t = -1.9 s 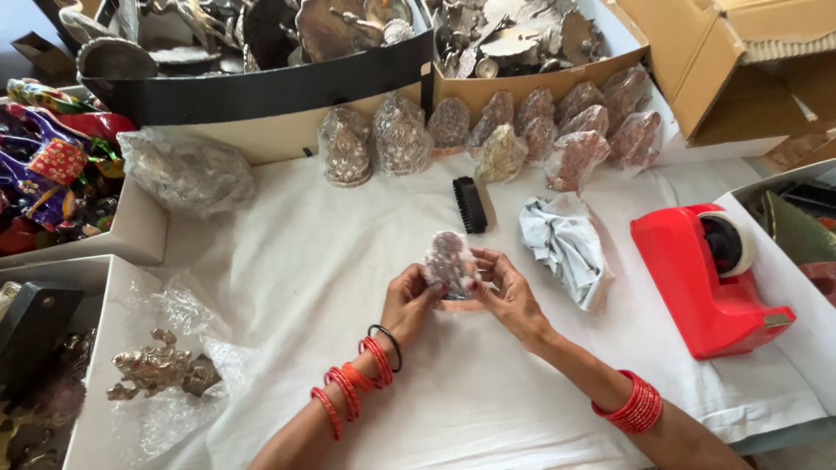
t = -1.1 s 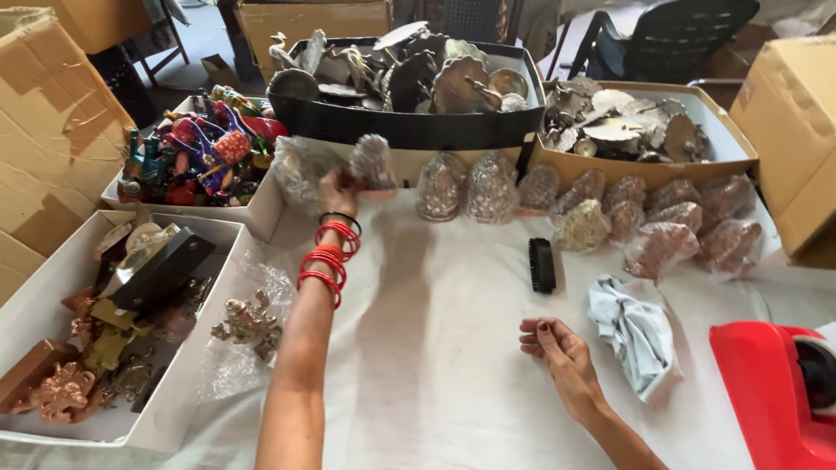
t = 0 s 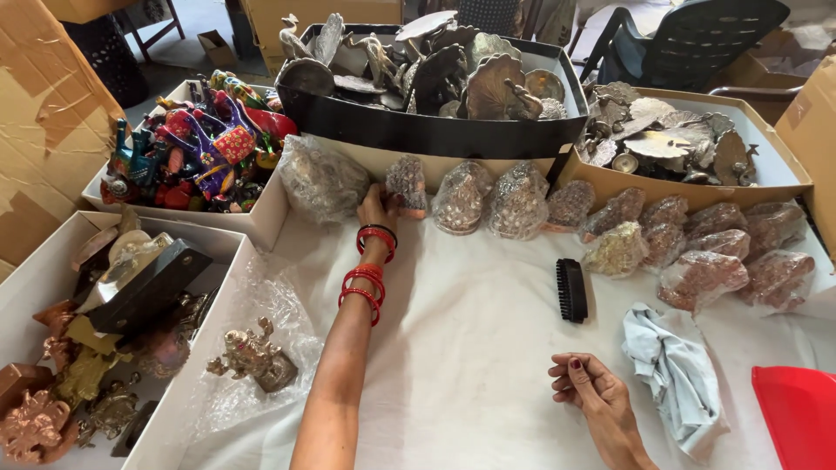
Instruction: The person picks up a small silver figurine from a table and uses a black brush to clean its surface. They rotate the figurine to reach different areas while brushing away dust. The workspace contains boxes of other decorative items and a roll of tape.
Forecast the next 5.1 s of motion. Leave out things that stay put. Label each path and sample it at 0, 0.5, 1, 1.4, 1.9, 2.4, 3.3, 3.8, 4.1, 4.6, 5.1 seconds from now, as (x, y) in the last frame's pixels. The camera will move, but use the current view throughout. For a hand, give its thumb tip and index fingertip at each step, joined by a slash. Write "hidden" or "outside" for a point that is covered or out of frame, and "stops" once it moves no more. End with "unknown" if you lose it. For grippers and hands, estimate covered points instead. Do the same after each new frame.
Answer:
small silver figurine: (255, 358) (255, 358) (255, 358) (255, 358) (255, 358) (255, 358) (494, 402) (526, 322) stops
black brush: (571, 290) (571, 290) (571, 290) (571, 290) (571, 290) (571, 290) (571, 290) (571, 290) (571, 290) (548, 274) (561, 304)
left hand: (393, 197)/(387, 191) (397, 198)/(387, 191) (397, 202)/(376, 185) (397, 202)/(375, 179) (320, 242)/(328, 243) (263, 381)/(221, 305) (501, 416)/(515, 361) (530, 309)/(517, 288) (523, 307)/(516, 296) (530, 337)/(521, 285) (526, 337)/(521, 274)
right hand: (574, 364)/(554, 364) (577, 363)/(558, 364) (571, 362)/(552, 363) (568, 353)/(549, 351) (570, 350)/(546, 353) (568, 356)/(545, 358) (586, 360)/(570, 351) (625, 341)/(625, 329) (597, 348)/(607, 321) (553, 298)/(556, 263) (574, 343)/(580, 310)

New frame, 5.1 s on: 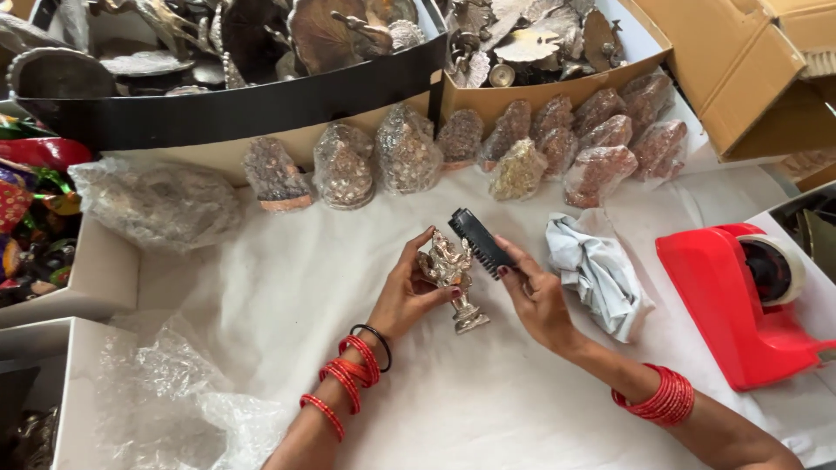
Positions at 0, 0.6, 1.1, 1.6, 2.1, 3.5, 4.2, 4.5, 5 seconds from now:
small silver figurine: (452, 277) (450, 286) (453, 289) (451, 290) (449, 291) (458, 302) stops
black brush: (481, 243) (460, 241) (464, 247) (463, 249) (468, 254) (488, 290) (484, 294) (464, 275) (448, 269)
left hand: (455, 293)/(432, 229) (455, 300)/(439, 238) (455, 300)/(445, 253) (455, 301)/(447, 257) (454, 302)/(448, 256) (469, 317)/(430, 232) (468, 321)/(432, 230) (470, 316)/(413, 224) (471, 321)/(423, 256)
right hand: (504, 277)/(500, 242) (474, 262)/(469, 226) (483, 273)/(474, 239) (483, 272)/(474, 237) (485, 281)/(478, 246) (513, 331)/(498, 293) (509, 338)/(489, 300) (496, 309)/(476, 271) (468, 280)/(459, 256)

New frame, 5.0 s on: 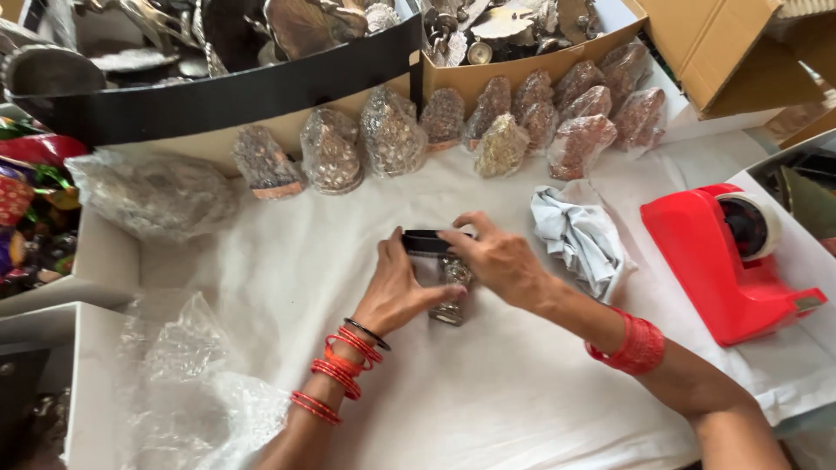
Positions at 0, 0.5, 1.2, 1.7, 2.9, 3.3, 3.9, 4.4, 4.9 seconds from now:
small silver figurine: (453, 278) (468, 288) (458, 281) (443, 284) (451, 282) stops
black brush: (435, 243) (460, 262) (476, 260) (450, 259) (455, 256) (468, 257) (462, 253) (486, 269) (502, 273)
left hand: (459, 291)/(412, 234) (449, 322)/(423, 295) (427, 299)/(410, 241) (420, 305)/(411, 238) (428, 294)/(410, 253) (426, 290)/(411, 254) (426, 289)/(411, 252) (427, 288)/(412, 251) (432, 285)/(408, 239)
right hand: (455, 254)/(445, 231) (494, 266)/(482, 253) (512, 265)/(488, 252) (484, 276)/(457, 248) (491, 269)/(459, 239) (498, 274)/(472, 243) (479, 269)/(462, 243) (515, 291)/(493, 261) (543, 287)/(509, 267)

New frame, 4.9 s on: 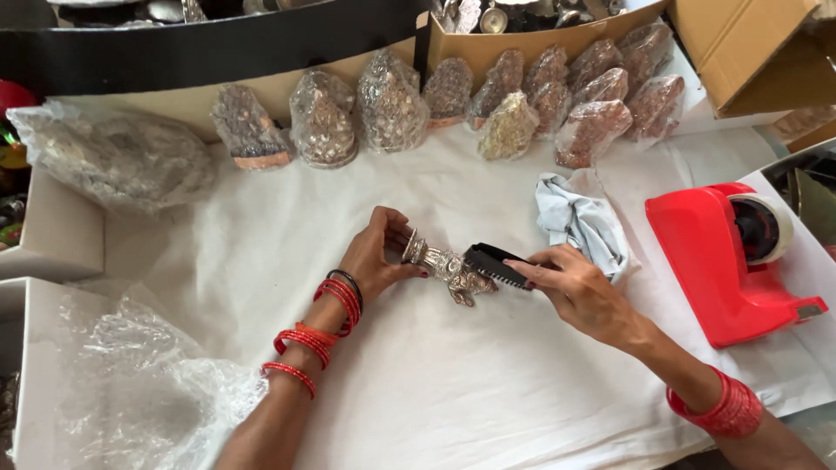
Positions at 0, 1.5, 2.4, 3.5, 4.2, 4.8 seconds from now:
black brush: (500, 266) (433, 277) (504, 257) (516, 257) (483, 288) (478, 290)
left hand: (425, 274)/(402, 223) (402, 267)/(418, 232) (420, 275)/(434, 229) (417, 271)/(433, 230) stops
right hand: (541, 282)/(509, 261) (478, 270)/(437, 273) (544, 254)/(512, 255) (552, 259)/(523, 253) (516, 293)/(489, 293) (505, 311)/(482, 301)

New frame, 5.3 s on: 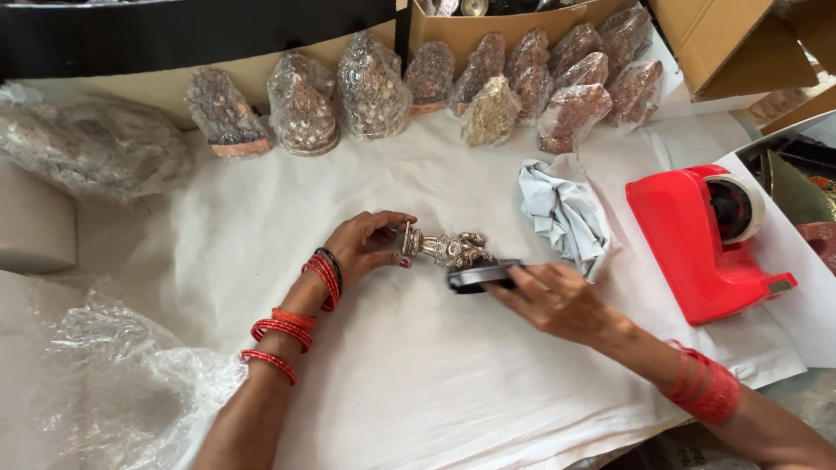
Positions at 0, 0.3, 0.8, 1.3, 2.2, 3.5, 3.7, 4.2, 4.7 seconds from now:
small silver figurine: (448, 248) (449, 247) (444, 227) (438, 220) (439, 218) (434, 208) stops
black brush: (485, 275) (464, 278) (446, 218) (422, 213) (444, 252) (409, 213) (417, 215) (412, 194) (409, 197)
left hand: (406, 266)/(414, 222) (407, 266)/(414, 219) (427, 274)/(398, 237) (430, 272)/(399, 239) (434, 268)/(392, 221) (423, 255)/(372, 179) (422, 252)/(375, 182) (416, 246)/(382, 212) (416, 240)/(383, 209)
right hand: (514, 291)/(487, 285) (498, 286)/(467, 285) (456, 252)/(443, 215) (444, 239)/(425, 203) (475, 280)/(451, 238) (443, 234)/(413, 194) (458, 244)/(427, 200) (450, 226)/(426, 182) (436, 230)/(414, 190)

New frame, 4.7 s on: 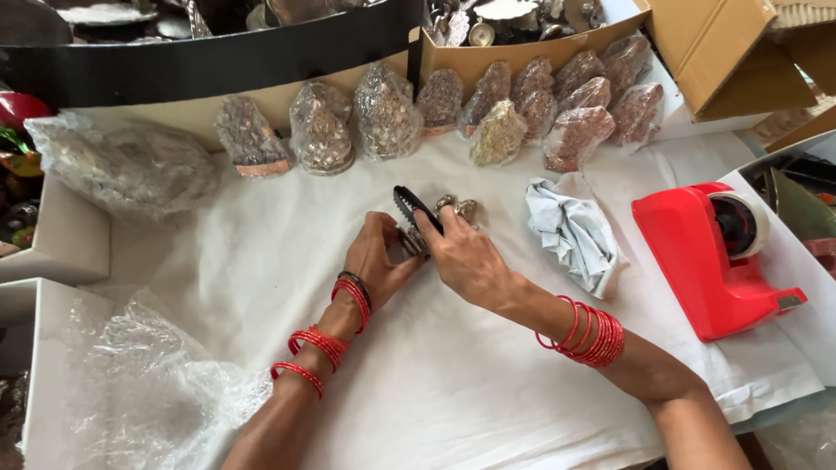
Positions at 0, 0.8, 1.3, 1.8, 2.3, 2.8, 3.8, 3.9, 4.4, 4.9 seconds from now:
small silver figurine: (440, 223) (435, 219) (438, 232) (443, 229) (429, 226) (410, 212) (418, 208) stops
black brush: (418, 215) (437, 237) (434, 224) (455, 239) (436, 255) (407, 247) (390, 216) (405, 239) (398, 221) (391, 209)
left hand: (425, 257)/(394, 226) (411, 242)/(386, 218) (408, 245)/(407, 227) (440, 270)/(433, 248) (390, 233)/(390, 235) (381, 245)/(363, 198) (383, 239)/(357, 201) stops
right hand: (444, 247)/(423, 208) (472, 273)/(439, 236) (463, 252)/(437, 215) (474, 262)/(459, 221) (452, 284)/(435, 244) (426, 273)/(411, 229) (407, 239)/(396, 197) (417, 268)/(404, 230) (416, 246)/(404, 206) (407, 226)/(399, 187)

